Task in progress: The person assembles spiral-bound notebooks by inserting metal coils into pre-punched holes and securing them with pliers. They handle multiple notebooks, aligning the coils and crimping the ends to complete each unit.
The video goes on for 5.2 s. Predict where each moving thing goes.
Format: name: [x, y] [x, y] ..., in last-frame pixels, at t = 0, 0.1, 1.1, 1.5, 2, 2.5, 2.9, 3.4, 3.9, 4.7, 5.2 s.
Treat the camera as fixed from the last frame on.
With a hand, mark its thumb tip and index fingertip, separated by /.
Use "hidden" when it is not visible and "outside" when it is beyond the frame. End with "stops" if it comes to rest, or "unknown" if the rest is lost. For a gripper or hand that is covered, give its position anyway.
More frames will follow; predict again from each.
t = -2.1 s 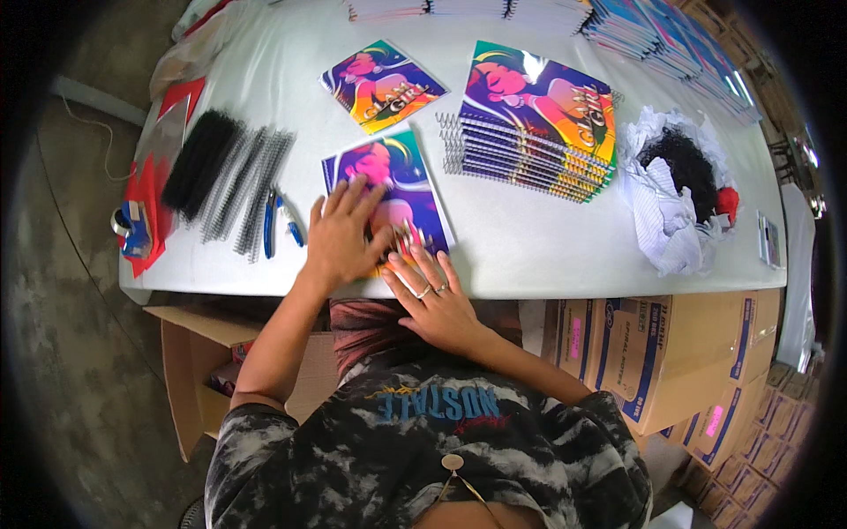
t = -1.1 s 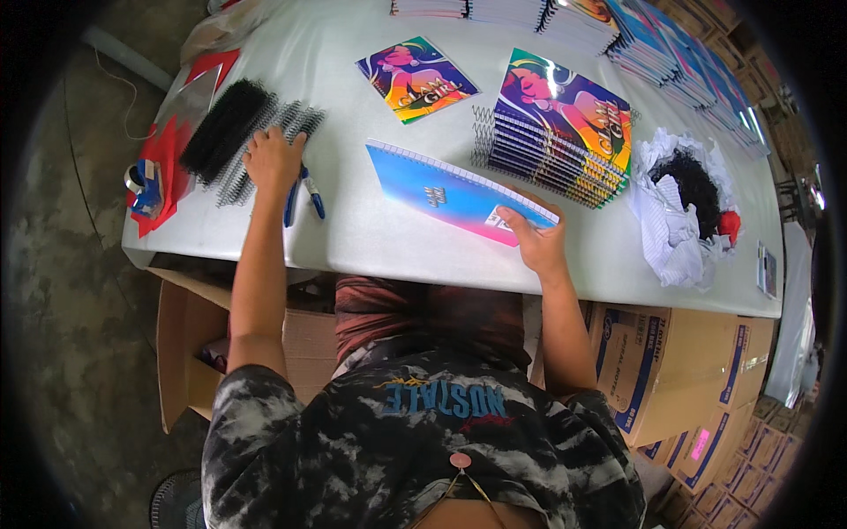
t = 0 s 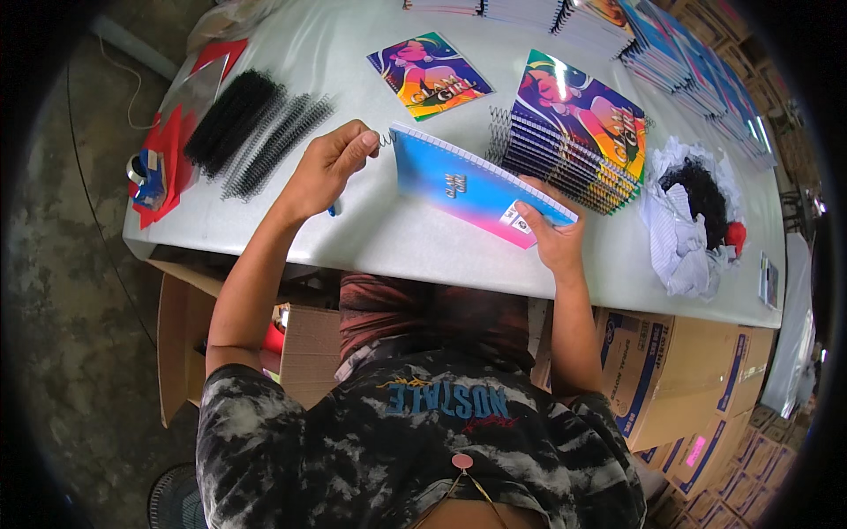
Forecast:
Glam Girl notebook: [476, 188] [476, 188] [462, 222] [437, 230] [447, 228] [434, 230] [435, 216] [433, 229] [423, 193] [441, 255] [453, 262]
black spiral coil: [376, 140] [378, 133] [333, 141] [343, 172] [361, 167] [344, 162] [374, 165] [409, 199] [411, 180] [469, 195] [488, 215]
left hand: [370, 132]/[372, 154] [370, 131]/[370, 154] [406, 231]/[356, 152] [377, 191]/[300, 105] [415, 297]/[412, 222] [428, 268]/[391, 175] [436, 312]/[431, 221] [438, 245]/[392, 162] [462, 316]/[478, 240] [425, 184]/[432, 176] [428, 199]/[431, 189]
right hand: [519, 206]/[518, 183] [518, 209]/[515, 186] [502, 239]/[494, 218] [476, 259]/[472, 230] [489, 240]/[476, 220] [473, 246]/[459, 224] [470, 239]/[459, 220] [446, 249]/[440, 213] [445, 249]/[448, 198] [450, 204]/[459, 186] [455, 215]/[471, 198]

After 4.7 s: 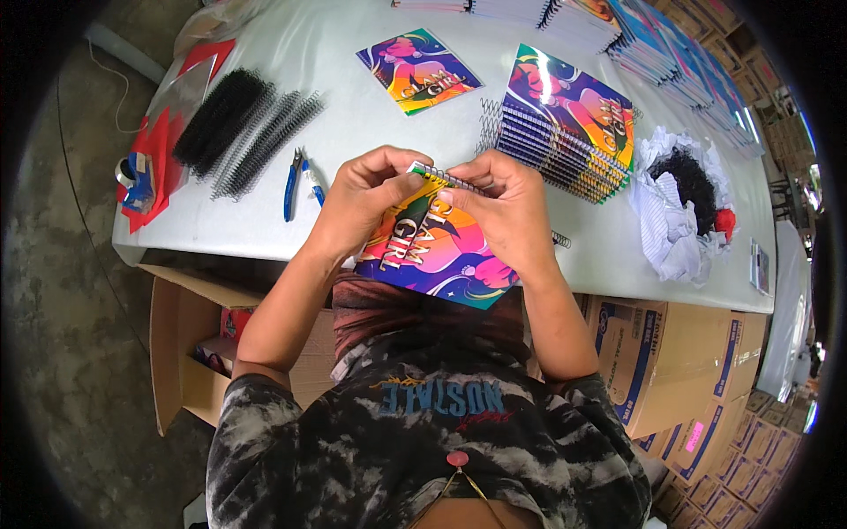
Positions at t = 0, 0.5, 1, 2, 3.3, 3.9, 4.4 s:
Glam Girl notebook: [437, 246] [448, 252] [545, 217] [580, 109] stops
Glam Girl notebook: [420, 70] [420, 70] [420, 70] [420, 70] [414, 137] [459, 187] [456, 194]
black spiral coil: [463, 185] [481, 204] [576, 203] [592, 77] stops
left hand: [418, 177]/[425, 169] [422, 191]/[425, 181] [515, 206]/[515, 197] [513, 81]/[501, 102] [422, 156]/[413, 120] [382, 193]/[382, 158] [311, 139]/[308, 123]
right hand: [443, 196]/[452, 178] [448, 207]/[464, 189] [557, 210]/[578, 193] [627, 159]/[630, 160] [433, 263]/[430, 218] [514, 207]/[514, 191] [497, 217]/[498, 186]

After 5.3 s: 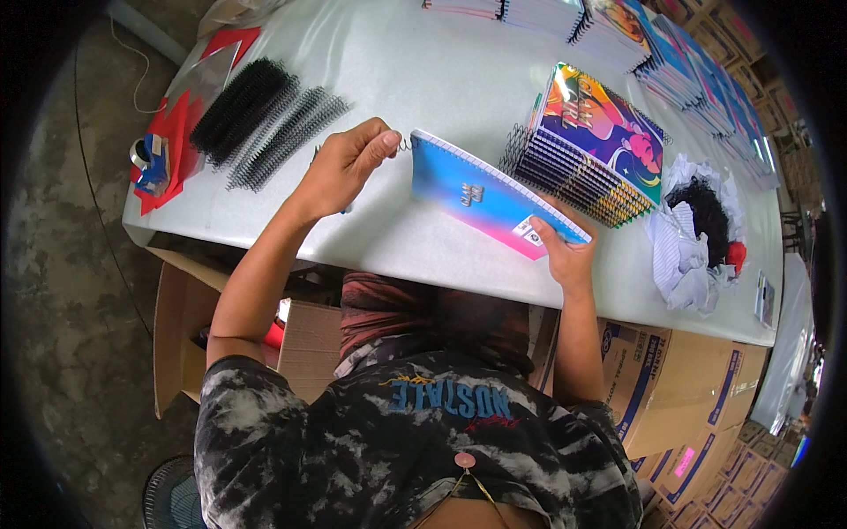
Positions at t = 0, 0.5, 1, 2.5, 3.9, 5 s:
Glam Girl notebook: [492, 198] [491, 203] [488, 217] [441, 245] [436, 225] [467, 232]
black spiral coil: [397, 143] [371, 137] [396, 153] [354, 189] [368, 163] [431, 200]
left hand: [394, 132]/[385, 157] [400, 156]/[406, 131] [405, 156]/[410, 133] [359, 170]/[260, 119] [426, 280]/[407, 201] [437, 209]/[443, 187]
right hand: [533, 221]/[536, 197] [531, 226]/[530, 202] [522, 236]/[522, 215] [474, 271]/[469, 244] [476, 252]/[470, 227] [488, 240]/[483, 216]

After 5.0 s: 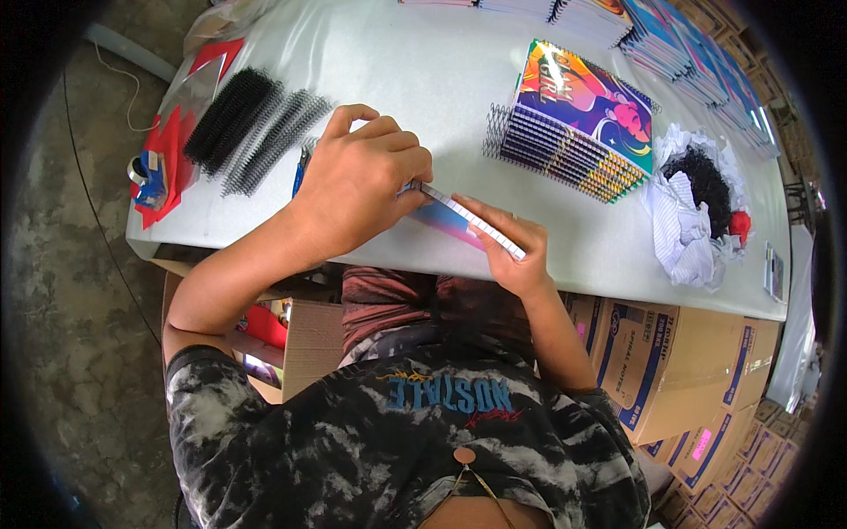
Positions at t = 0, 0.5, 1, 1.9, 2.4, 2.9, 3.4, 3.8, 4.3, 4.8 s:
Glam Girl notebook: [447, 216] [430, 207] [431, 232] [455, 242] [412, 266] [427, 245] [623, 67] [594, 104] [587, 99] [587, 99]
black spiral coil: [408, 186] [372, 159] [399, 209] [358, 162] [520, 240] [449, 201] [589, 114] [566, 141] [570, 142] hidden
left hand: [415, 196]/[418, 172] [423, 285]/[441, 229] [442, 263]/[419, 176] [491, 265]/[475, 183] [349, 198]/[360, 187] [414, 196]/[415, 184] [532, 45]/[508, 30] [516, 99]/[509, 100] [411, 153]/[390, 130] [255, 346]/[252, 341]
right hand: [472, 223]/[464, 199] [478, 226]/[468, 200] [456, 240]/[442, 217] [429, 241]/[432, 192] [380, 214]/[381, 166] [426, 208]/[440, 190] [671, 154]/[688, 151] [635, 163]/[649, 149] [635, 178]/[668, 173] [449, 208]/[469, 168]

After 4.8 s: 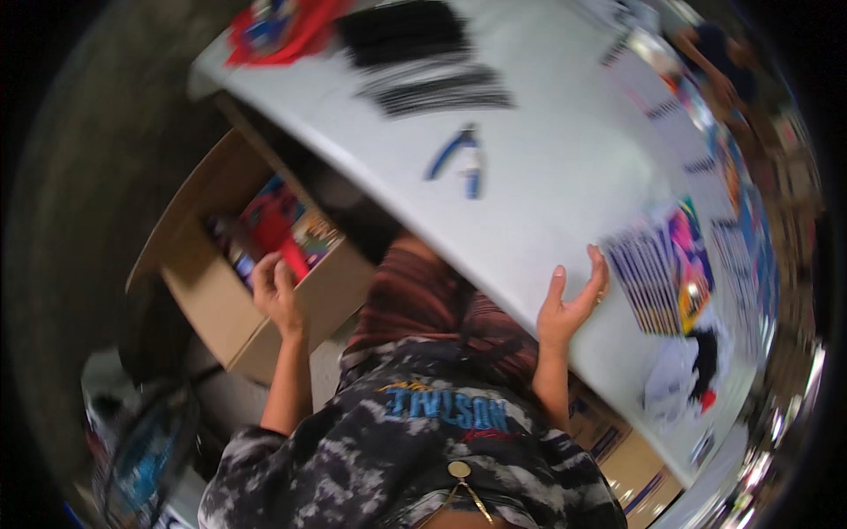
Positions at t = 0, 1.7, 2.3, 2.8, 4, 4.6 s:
Glam Girl notebook: [688, 262] [680, 258] [649, 291] [667, 272] stops
black spiral coil: hidden [651, 269] [605, 308] hidden hidden hidden
stack of spiral notebooks: [662, 271] [661, 267] [627, 295] [614, 298] stops
blue-handled pliers: [461, 159] [461, 159] [461, 159] [474, 183] [556, 288] [558, 290]
left hand: [279, 263]/[278, 256] [661, 195]/[640, 217] [615, 230]/[603, 212] [472, 186]/[474, 179] [562, 266]/[572, 298] [562, 266]/[571, 298]
right hand: [560, 269]/[596, 253] [699, 322]/[681, 295] [638, 360]/[636, 339] [573, 234]/[582, 207] [570, 241]/[564, 239] [570, 240]/[562, 233]

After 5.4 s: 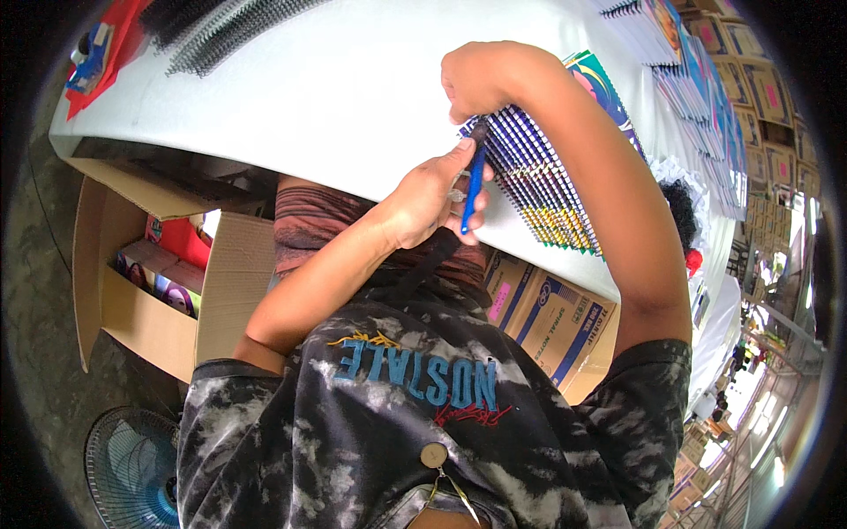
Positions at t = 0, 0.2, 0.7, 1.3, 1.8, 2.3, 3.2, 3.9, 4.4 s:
blue-handled pliers: [471, 172] [473, 183] [478, 174] [482, 176] [504, 175] [513, 171] [514, 176] [421, 181] [501, 186]
bunch of black coil offcuts: hidden hidden [472, 107] [466, 101] [463, 92] [461, 87] [458, 80] hidden hidden
left hand: [468, 142]/[493, 179] [470, 147]/[497, 186] [468, 133]/[499, 174] [468, 133]/[490, 180] [484, 129]/[514, 174] [484, 118]/[514, 166] [480, 114]/[513, 163] [381, 141]/[419, 165] [460, 138]/[505, 183]
right hand: [466, 112]/[469, 101] [471, 107]/[477, 97] [458, 98]/[461, 87] [448, 93]/[453, 79] [440, 84]/[444, 73] [432, 76]/[437, 66] [432, 66]/[438, 61] [704, 183]/[707, 188] [528, 148]/[531, 102]

